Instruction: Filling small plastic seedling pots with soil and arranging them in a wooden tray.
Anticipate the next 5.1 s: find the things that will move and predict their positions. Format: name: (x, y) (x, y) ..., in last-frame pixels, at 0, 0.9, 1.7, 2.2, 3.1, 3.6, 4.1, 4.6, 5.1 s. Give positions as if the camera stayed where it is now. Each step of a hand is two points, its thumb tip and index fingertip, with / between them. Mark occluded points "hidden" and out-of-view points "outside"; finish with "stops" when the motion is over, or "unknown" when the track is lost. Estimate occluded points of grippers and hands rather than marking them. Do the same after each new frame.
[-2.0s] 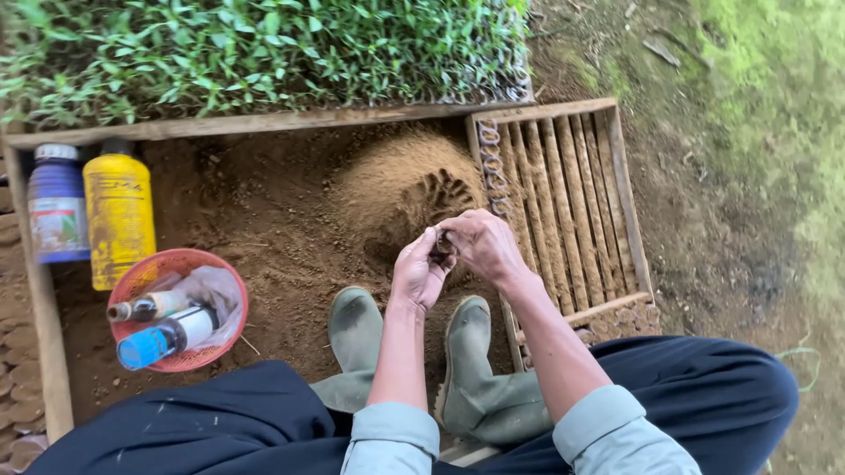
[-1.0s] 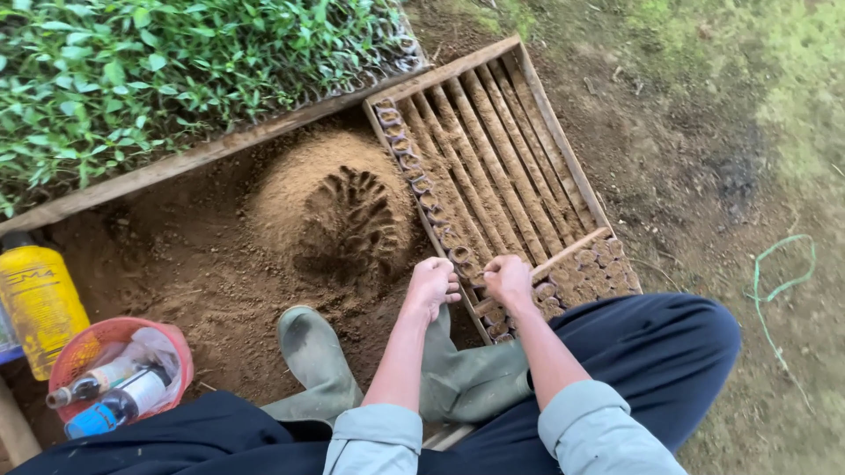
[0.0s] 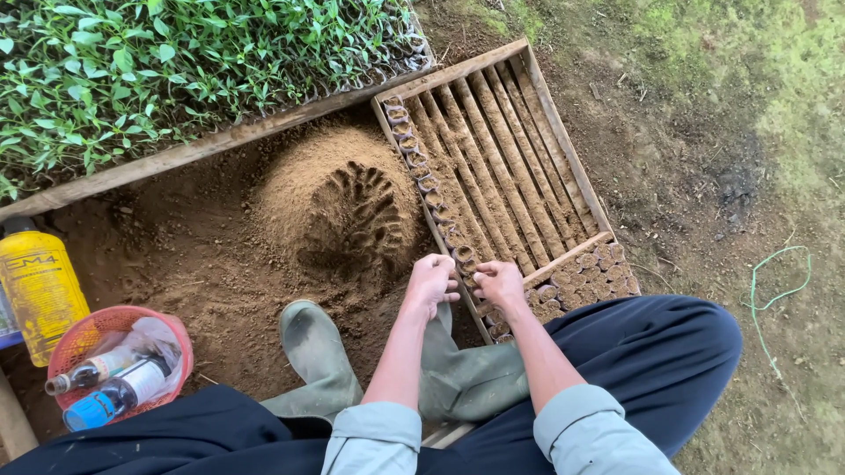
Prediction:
small translucent plastic seedling pot: hidden hidden hidden hidden (253, 272) (320, 268) (316, 277) (324, 276) (329, 278)
left hand: (451, 263)/(453, 262) (332, 261)/(325, 255) (201, 329)/(201, 321) (205, 330)/(200, 329) (241, 275)/(245, 270) (308, 261)/(311, 264) (308, 269)/(311, 271) (309, 283)/(301, 282) (342, 289)/(320, 269)
right hand: (476, 278)/(478, 268) (350, 265)/(352, 270) (101, 324)/(96, 322) (85, 350)/(87, 349) (259, 284)/(259, 287) (335, 262)/(333, 254) (320, 279)/(317, 278) (332, 271)/(335, 276) (336, 276)/(343, 279)

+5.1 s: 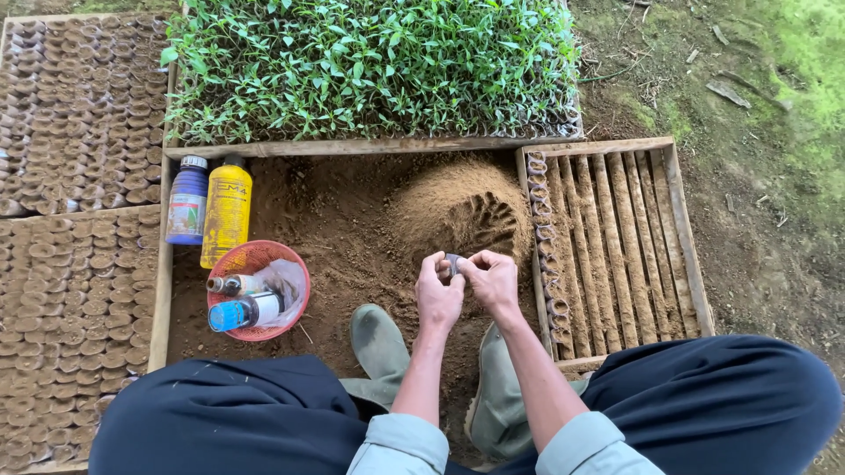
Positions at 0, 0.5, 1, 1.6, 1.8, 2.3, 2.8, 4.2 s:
small translucent plastic seedling pot: (452, 265) (449, 269) (411, 259) (416, 255) (417, 252) (420, 249) (426, 253) (435, 258)
left hand: (460, 278)/(444, 256) (445, 272)/(446, 274) (411, 263)/(413, 261) (413, 262)/(418, 262) (414, 259)/(419, 260) (420, 257)/(424, 258) (424, 258)/(428, 257) (419, 247)/(431, 243)
right hand: (458, 265)/(462, 271) (451, 271)/(458, 276) (431, 291)/(424, 274) (458, 293)/(451, 292) (449, 275)/(445, 270) (440, 240)/(432, 238) (436, 235)/(428, 236) (436, 256)/(434, 256)

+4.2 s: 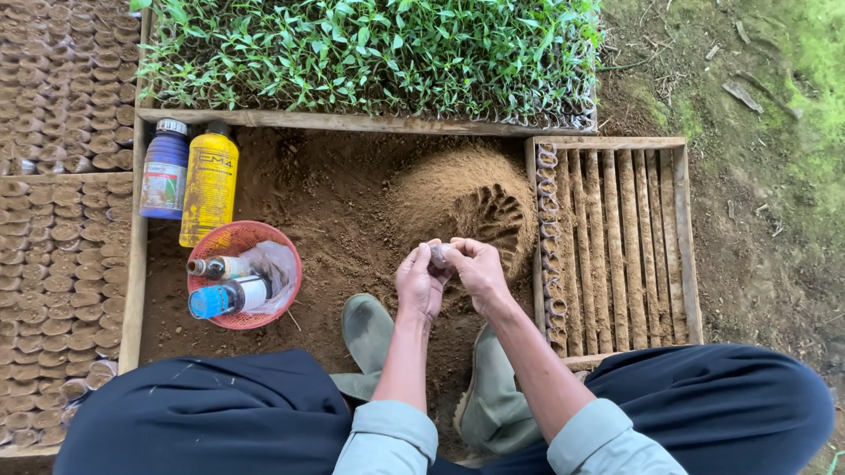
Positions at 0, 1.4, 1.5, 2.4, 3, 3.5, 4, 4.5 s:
small translucent plastic seedling pot: (440, 257) (434, 266) (434, 267) (438, 262) (425, 259) (412, 256) (422, 253) (420, 250)
left hand: (421, 244)/(434, 240) (415, 248)/(431, 246) (415, 247)/(431, 246) (416, 251)/(430, 248) (402, 250)/(422, 247) (388, 249)/(409, 245) (402, 244)/(420, 240) (403, 240)/(419, 235)
right hand: (442, 256)/(440, 255) (449, 270)/(439, 253) (456, 271)/(440, 256) (440, 272)/(436, 268) (463, 254)/(465, 250) (441, 297)/(458, 288) (466, 254)/(462, 252) (448, 236)/(441, 235)

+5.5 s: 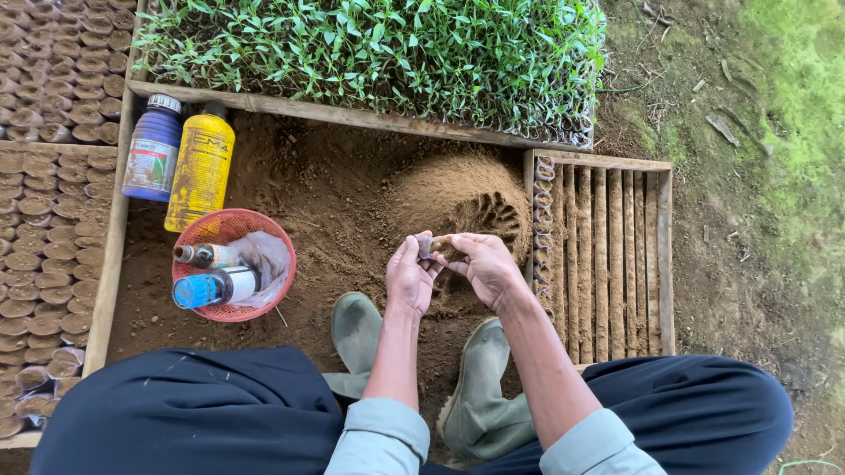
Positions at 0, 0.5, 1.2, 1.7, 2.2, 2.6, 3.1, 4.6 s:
small translucent plastic seedling pot: (425, 248) (425, 246) (424, 248) (444, 251) (396, 246) (390, 248) (401, 247) (406, 242)
left hand: (409, 234)/(425, 230) (407, 234)/(423, 231) (404, 240)/(423, 236) (415, 250)/(438, 251) (375, 237)/(394, 231) (369, 241)/(386, 233) (381, 239)/(397, 231) (384, 226)/(397, 227)
right hand: (453, 236)/(444, 235) (448, 235)/(439, 234) (444, 259)/(436, 238) (441, 260)/(439, 260) (440, 303)/(453, 299) (413, 286)/(425, 283) (411, 309)/(411, 305) (434, 231)/(425, 231)

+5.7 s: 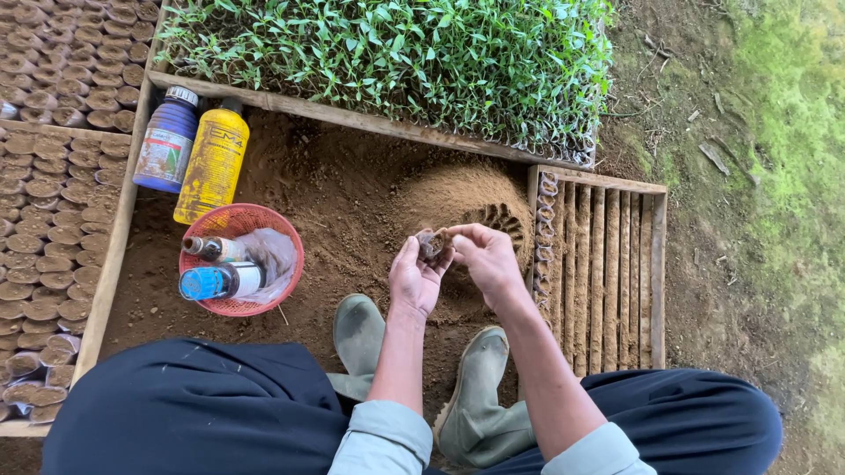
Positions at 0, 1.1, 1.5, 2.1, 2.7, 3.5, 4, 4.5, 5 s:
small translucent plastic seedling pot: (429, 245) (440, 252) (405, 236) (402, 242) (416, 244) (426, 247) (427, 246) (431, 246) (421, 244)
left hand: (409, 235)/(423, 229) (424, 244)/(436, 237) (384, 230)/(399, 221) (381, 234)/(396, 224) (395, 238)/(409, 228) (407, 235)/(414, 224) (411, 236)/(418, 227) (411, 237)/(425, 233) (402, 236)/(417, 232)
right hand: (455, 239)/(447, 230) (450, 261)/(443, 248) (439, 314)/(453, 309) (398, 321)/(395, 289) (451, 296)/(436, 277) (457, 236)/(447, 233) (451, 234)/(443, 230) (440, 241)/(444, 232) (453, 275)/(457, 278)

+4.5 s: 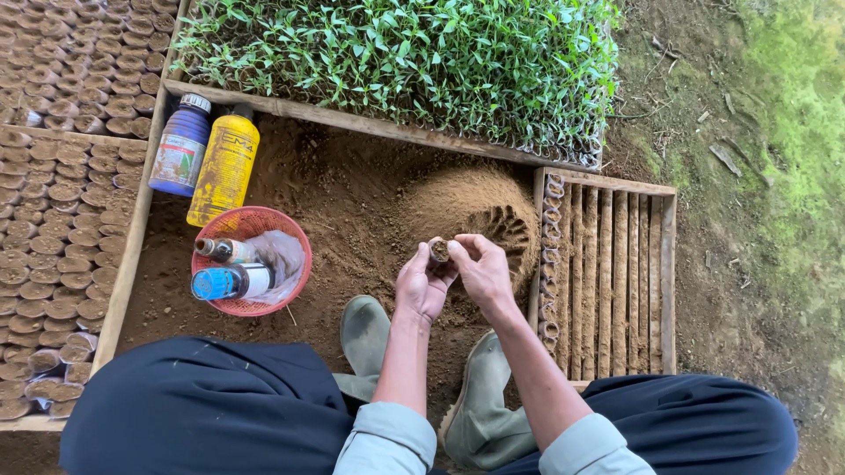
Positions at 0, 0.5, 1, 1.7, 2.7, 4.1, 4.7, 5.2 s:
small translucent plastic seedling pot: (440, 252) (430, 250) (437, 257) (439, 255) (462, 255) (509, 277) (558, 316) (568, 372)
left hand: (420, 243)/(434, 239) (410, 242)/(426, 237) (417, 247)/(434, 242) (420, 243)/(430, 237) (446, 246)/(461, 243) (492, 259)/(505, 262) (549, 292)/(553, 302) (556, 327)/(542, 333)
right hand: (449, 247)/(453, 239) (462, 280)/(466, 284) (443, 302)/(449, 296) (456, 247)/(450, 238) (488, 261)/(490, 246) (517, 270)/(527, 259) (572, 305)/(568, 301) (569, 370)/(563, 367)

